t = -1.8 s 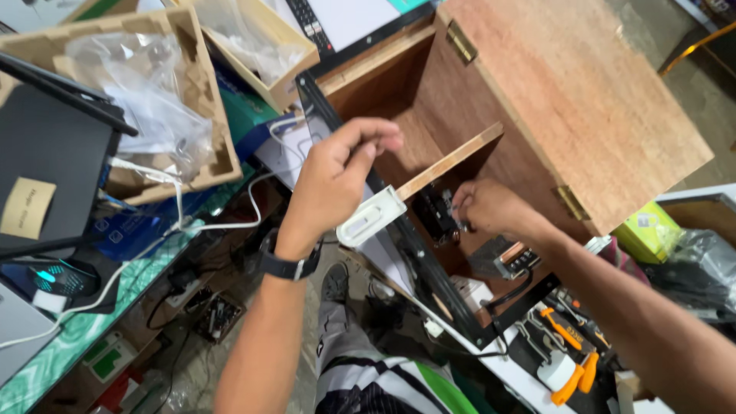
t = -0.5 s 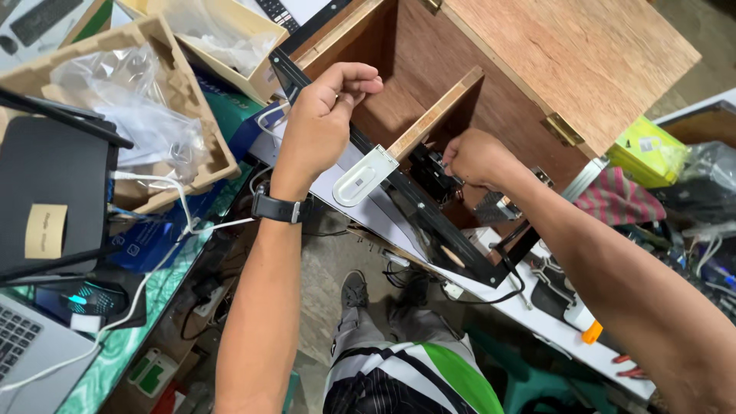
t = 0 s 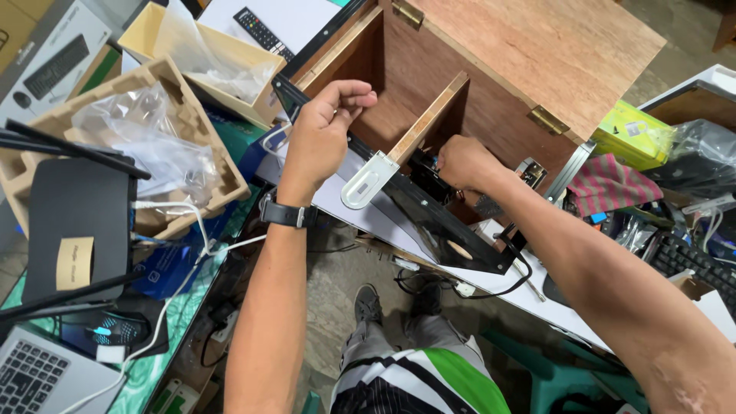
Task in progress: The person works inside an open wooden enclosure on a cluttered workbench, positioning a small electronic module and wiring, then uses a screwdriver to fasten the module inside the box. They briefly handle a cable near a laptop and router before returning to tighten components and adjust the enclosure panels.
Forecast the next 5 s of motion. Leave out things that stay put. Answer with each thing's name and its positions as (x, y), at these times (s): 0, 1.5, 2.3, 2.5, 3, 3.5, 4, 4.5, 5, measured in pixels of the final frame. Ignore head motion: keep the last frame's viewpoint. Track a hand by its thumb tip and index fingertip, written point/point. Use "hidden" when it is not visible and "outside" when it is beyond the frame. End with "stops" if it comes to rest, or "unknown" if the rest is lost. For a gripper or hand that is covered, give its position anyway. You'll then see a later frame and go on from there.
wooden box with hinged lid: (454, 101) (454, 101) (454, 101) (459, 86) (477, 85) (494, 81) (485, 85) (488, 107) (512, 133)
small black circuit board with wires: (438, 168) (443, 154) (464, 176) (462, 173) (442, 149) (438, 121) (452, 99) (443, 122) (475, 125)
left hand: (351, 107)/(369, 91) (390, 137)/(391, 125) (429, 205)/(375, 155) (422, 202)/(381, 139) (387, 172)/(358, 86) (381, 129)/(403, 43) (366, 144)/(351, 126) (349, 137)/(339, 131) (376, 98)/(375, 88)
right hand: (448, 170)/(441, 167) (439, 162)/(444, 140) (469, 176)/(453, 163) (467, 176)/(461, 164) (450, 149)/(447, 132) (454, 120)/(456, 120) (462, 93)/(481, 95) (451, 118)/(476, 119) (480, 117)/(495, 129)

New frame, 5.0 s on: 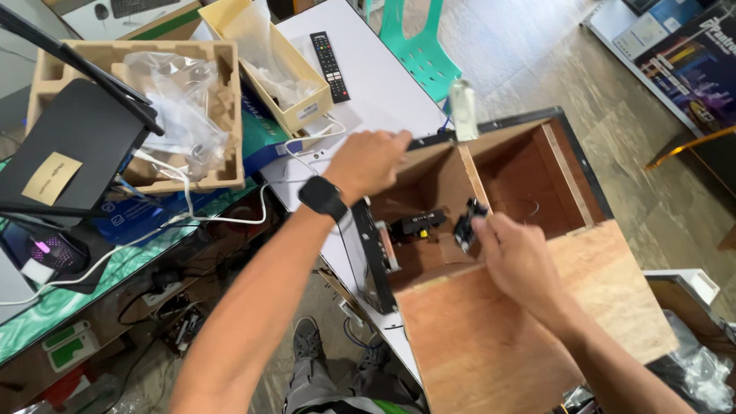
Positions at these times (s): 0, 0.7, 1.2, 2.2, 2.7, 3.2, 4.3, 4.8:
small black circuit board with wires: (469, 224) (426, 184) (408, 172) (417, 203) (414, 195) (417, 199) stops
left hand: (396, 159)/(399, 151) (408, 182)/(407, 173) (389, 168)/(390, 154) (365, 177)/(384, 159) (363, 170)/(383, 154) stops
right hand: (476, 219)/(485, 235) (454, 189)/(453, 207) (427, 171)/(416, 171) (431, 193)/(422, 191) (438, 191)/(427, 187) (439, 193)/(428, 189) (440, 199)/(430, 193) (436, 208)/(425, 203)

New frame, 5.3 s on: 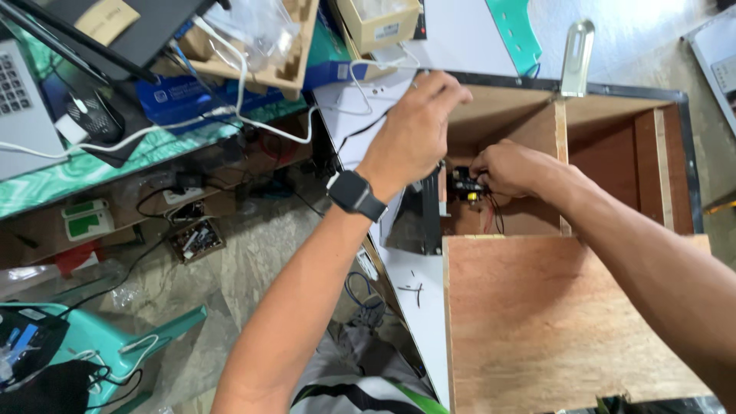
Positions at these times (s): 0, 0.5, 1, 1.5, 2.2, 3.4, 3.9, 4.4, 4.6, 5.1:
wooden box with hinged lid: (558, 224) (557, 231) (554, 243) (553, 235) (558, 234) (557, 229) (563, 229) (533, 221) (529, 196) (560, 181)
small black circuit board with wires: (466, 179) (468, 190) (463, 196) (465, 195) (464, 193) (456, 196) (464, 167) stops
left hand: (435, 115)/(464, 98) (455, 121)/(480, 101) (465, 116)/(457, 113) (468, 116)/(461, 109) (459, 115)/(452, 114) (455, 114)/(447, 107) (445, 120)/(436, 106) (413, 132)/(399, 124) (402, 148)/(383, 141) (464, 195)/(473, 194)
right hand: (480, 185)/(477, 178) (472, 196)/(466, 185) (470, 206)/(469, 198) (474, 207)/(472, 201) (461, 205)/(466, 197) (461, 204)/(468, 200) (496, 181)/(497, 174) (519, 208)/(526, 185) (512, 189)/(520, 165) (556, 133)/(556, 119)

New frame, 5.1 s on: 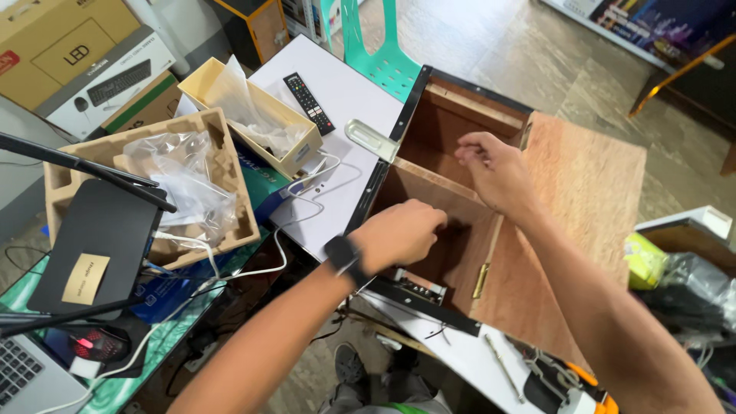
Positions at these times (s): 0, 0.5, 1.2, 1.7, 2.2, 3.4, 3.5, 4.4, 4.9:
left hand: (429, 236)/(436, 230) (431, 243)/(432, 231) (434, 239)/(442, 240) (430, 249)/(438, 250) (422, 268)/(428, 273) (421, 303)/(421, 296) (418, 303)/(417, 297) (394, 298)/(402, 294) (395, 293)/(398, 284)
right hand: (468, 152)/(462, 140) (460, 155)/(454, 147) (480, 222)/(471, 204) (464, 250)/(461, 241) (446, 282)/(432, 272) (463, 253)/(468, 246) (461, 252)/(467, 246) (452, 259)/(458, 250) (671, 371)/(686, 370)

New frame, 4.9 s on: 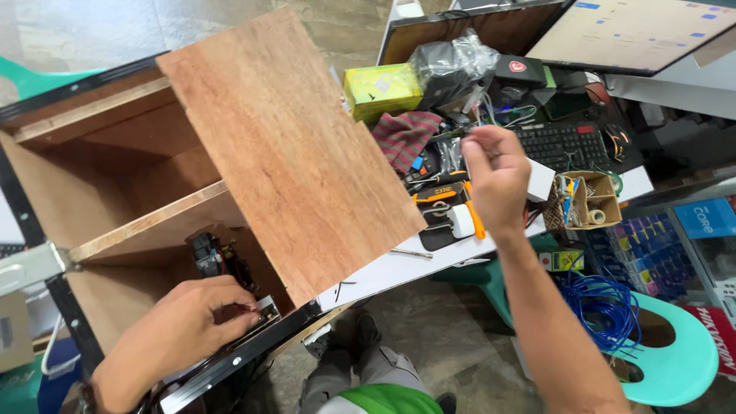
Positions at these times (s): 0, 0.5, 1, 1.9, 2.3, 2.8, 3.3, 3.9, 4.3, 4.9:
black and orange screwdriver: hidden hidden hidden (361, 207) (400, 245) (425, 278) (435, 222) (267, 198) (251, 229) (254, 236)
left hand: (260, 317)/(257, 303) (261, 314)/(259, 280) (259, 280)/(243, 257) (371, 278)/(352, 269) (389, 282)/(387, 279) (413, 295)/(409, 283) (340, 370)/(343, 352) (245, 289)/(244, 273) (281, 300)/(280, 290) (281, 306)/(283, 298)
right hand: (469, 144)/(474, 134) (468, 191)/(474, 174) (445, 155)/(445, 145) (337, 201)/(328, 203) (401, 250)/(394, 238) (419, 282)/(423, 256) (432, 231)/(439, 165) (262, 191)/(233, 149) (244, 224)/(221, 188) (248, 234)/(228, 198)

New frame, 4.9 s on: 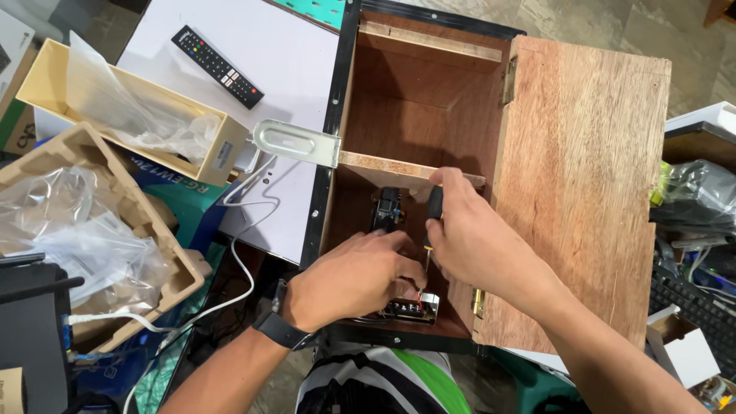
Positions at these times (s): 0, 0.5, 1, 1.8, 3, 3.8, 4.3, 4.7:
right hand: (430, 219)/(437, 178) (433, 229)/(441, 186) (426, 225)/(433, 182) (422, 227)/(432, 192) (434, 206)/(431, 191) (442, 203)/(436, 187) (426, 211)/(432, 186) (430, 205)/(438, 188)

